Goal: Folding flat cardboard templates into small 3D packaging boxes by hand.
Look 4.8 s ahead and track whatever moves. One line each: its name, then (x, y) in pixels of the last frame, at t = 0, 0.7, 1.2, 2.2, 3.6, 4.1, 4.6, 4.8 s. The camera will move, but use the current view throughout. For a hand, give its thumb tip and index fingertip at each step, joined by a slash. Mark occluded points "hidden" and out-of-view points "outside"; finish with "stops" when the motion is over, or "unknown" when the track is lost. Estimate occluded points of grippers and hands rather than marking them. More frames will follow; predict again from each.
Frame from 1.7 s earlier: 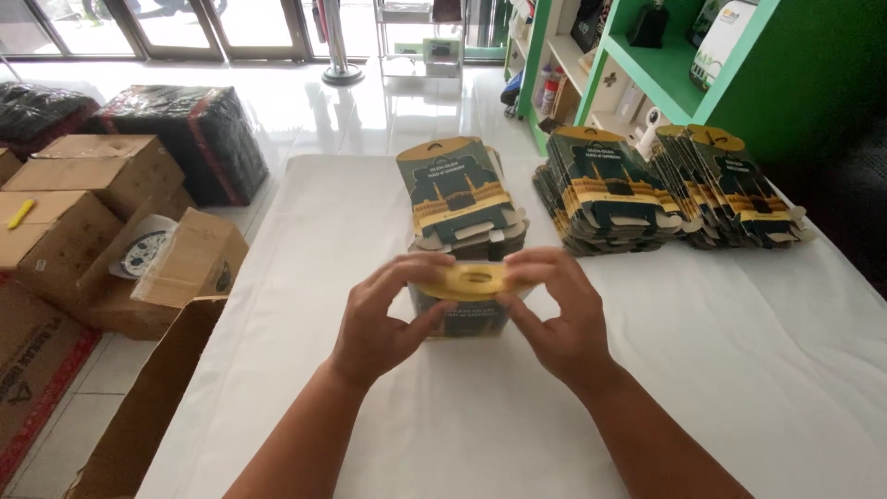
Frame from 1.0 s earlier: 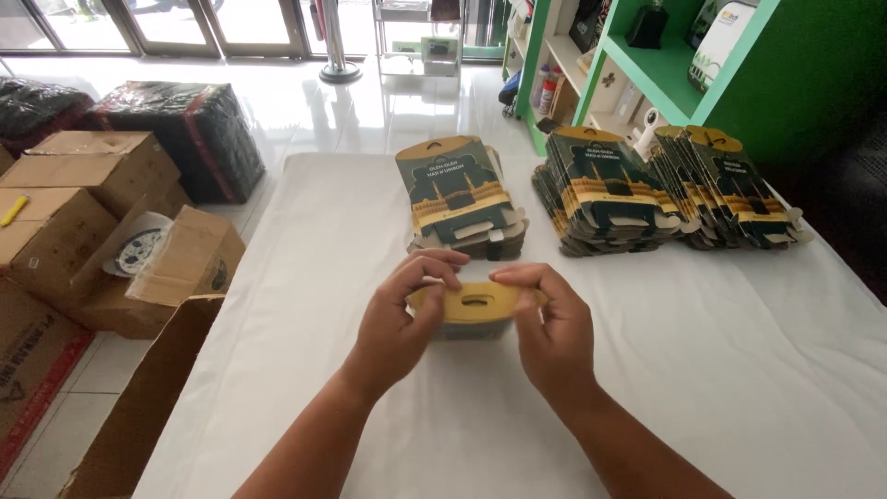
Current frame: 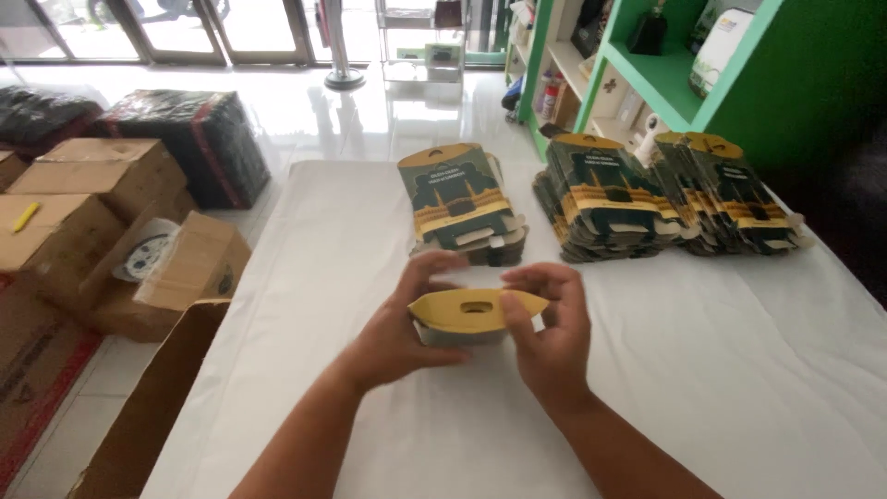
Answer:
green and gold cardboard gift box: (471, 316) (121, 337) hidden hidden hidden hidden hidden hidden
green and gold cardboard gift box: (455, 195) (455, 195) (455, 195) (476, 114) (474, 298) (479, 311) (473, 309) (471, 307)
left hand: (476, 362)/(457, 256) (74, 347)/(52, 350) (380, 268)/(371, 250) (454, 313)/(450, 288) (495, 338)/(445, 252) (459, 335)/(460, 296) (420, 290)/(436, 275) (455, 300)/(467, 283)
right hand: (506, 297)/(524, 274) (456, 322)/(449, 291) (463, 304)/(456, 294) (511, 153)/(517, 118) (502, 311)/(569, 244) (504, 329)/(501, 304) (522, 325)/(525, 298) (490, 358)/(519, 315)

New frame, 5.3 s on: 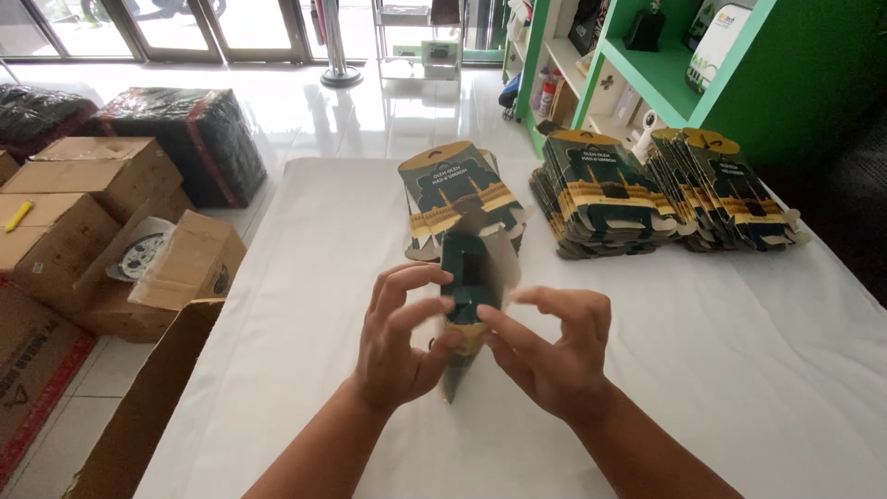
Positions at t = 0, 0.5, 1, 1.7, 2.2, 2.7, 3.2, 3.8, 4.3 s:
green and gold cardboard gift box: (471, 305) (472, 306) (482, 298) (474, 308) (469, 302) (486, 295) (490, 300) (491, 300) (471, 303)
left hand: (460, 327)/(444, 304) (460, 327)/(453, 323) (457, 315)/(435, 254) (486, 354)/(464, 329) (495, 354)/(446, 303) (466, 317)/(454, 301) (476, 335)/(451, 325) (473, 329)/(448, 327) (469, 325)/(477, 294)
right hand: (488, 327)/(484, 312) (477, 335)/(493, 320) (523, 295)/(533, 267) (496, 348)/(514, 317) (498, 370)/(481, 320) (496, 311)/(503, 289) (491, 307)/(495, 308) (488, 312)/(501, 321) (490, 317)/(480, 281)

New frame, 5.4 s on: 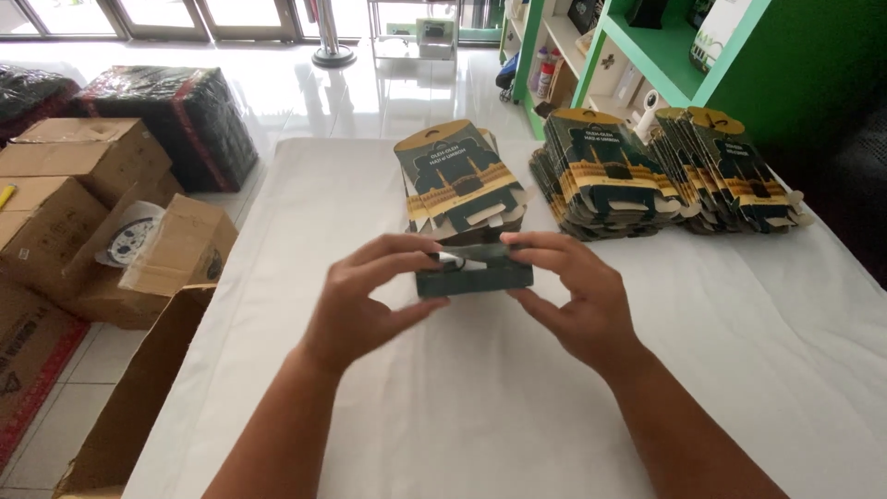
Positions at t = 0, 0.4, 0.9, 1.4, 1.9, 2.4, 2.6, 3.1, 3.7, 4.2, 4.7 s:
green and gold cardboard gift box: (473, 270) (469, 270) (487, 299) (490, 304) (491, 301) (488, 276) (478, 285) (469, 290) (465, 224) (460, 278) (463, 281)
thin dark cardboard strip: hidden hidden hidden hidden hidden hidden hidden hidden (540, 249) (548, 266) (558, 286)
left hand: (449, 305)/(442, 263) (438, 280)/(408, 225) (488, 365)/(479, 305) (488, 364)/(482, 313) (492, 362)/(476, 310) (493, 345)/(463, 262) (469, 316)/(447, 250) (475, 350)/(456, 294) (427, 268)/(376, 231) (494, 324)/(427, 216) (481, 313)/(434, 230)
right hand: (509, 291)/(509, 251) (495, 311)/(530, 245) (508, 317)/(501, 242) (511, 295)/(507, 253) (504, 299)/(506, 246) (490, 316)/(524, 235) (488, 321)/(514, 250) (474, 343)/(499, 292) (517, 267)/(616, 197) (507, 280)/(513, 247) (566, 268)/(570, 268)

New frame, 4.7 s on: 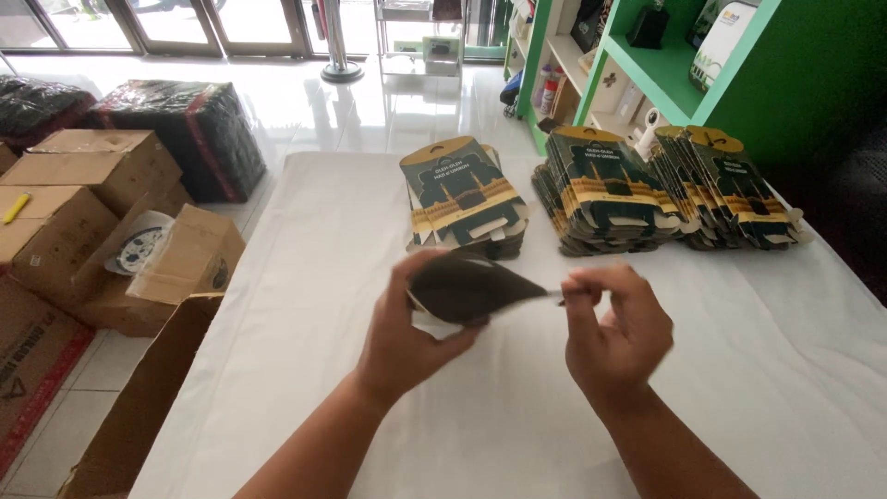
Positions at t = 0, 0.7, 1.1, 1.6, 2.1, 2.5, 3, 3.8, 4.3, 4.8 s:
green and gold cardboard gift box: (466, 291) (482, 305) (471, 298) (466, 293) (468, 301) (471, 308) (473, 308) (481, 324) (477, 325) (470, 282)
thin dark cardboard strip: (559, 297) (602, 358) hidden hidden hidden hidden hidden hidden hidden hidden
left hand: (483, 322)/(438, 241) (502, 338)/(468, 266) (494, 332)/(450, 258) (487, 329)/(438, 267) (461, 314)/(456, 292) (457, 325)/(449, 294) (463, 319)/(452, 286) (496, 344)/(457, 338) (493, 348)/(450, 338) (446, 319)/(440, 262)
right hand: (567, 280)/(570, 279) (531, 326)/(551, 304) (467, 264)/(471, 268) (507, 302)/(503, 284) (497, 320)/(500, 289) (511, 321)/(514, 291) (515, 322)/(515, 292) (496, 316)/(500, 301) (530, 314)/(499, 305) (488, 307)/(488, 285)

